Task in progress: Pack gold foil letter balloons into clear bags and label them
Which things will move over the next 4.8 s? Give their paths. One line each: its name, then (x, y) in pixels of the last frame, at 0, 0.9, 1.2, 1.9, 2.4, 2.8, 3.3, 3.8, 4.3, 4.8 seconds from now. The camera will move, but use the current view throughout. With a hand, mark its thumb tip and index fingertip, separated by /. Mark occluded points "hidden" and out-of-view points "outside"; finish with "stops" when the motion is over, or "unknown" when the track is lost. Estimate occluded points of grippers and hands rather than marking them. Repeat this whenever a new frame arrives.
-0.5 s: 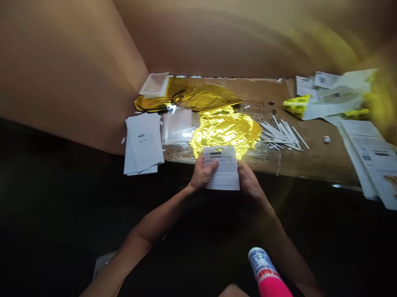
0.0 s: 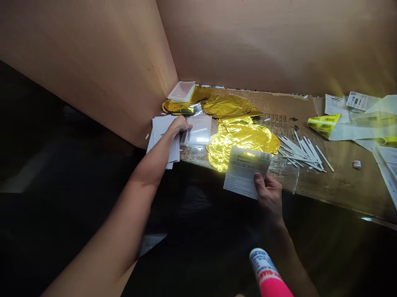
white printed label card: (246, 172) (222, 183) (232, 178) (232, 184) (242, 172) (264, 175) (264, 171) (267, 158) (267, 157) (263, 164)
clear plastic bag: (198, 130) (207, 153) (217, 167) (233, 178) (246, 170) (269, 177) (269, 173) (272, 161) (269, 159) (267, 165)
left hand: (194, 128)/(188, 127) (217, 129)/(215, 135) (223, 150)/(223, 154) (230, 166)/(223, 161) (244, 168)/(238, 163) (256, 190)/(260, 172) (260, 189)/(263, 175) (261, 168)/(260, 169) (262, 167)/(261, 168) (256, 173)/(255, 173)
right hand: (255, 173)/(249, 173) (236, 174)/(226, 177) (238, 170)/(232, 174) (242, 177)/(241, 168) (250, 185)/(251, 184) (267, 188)/(263, 194) (265, 190)/(261, 196) (269, 182)/(263, 182) (259, 177)/(256, 177) (272, 190)/(272, 188)

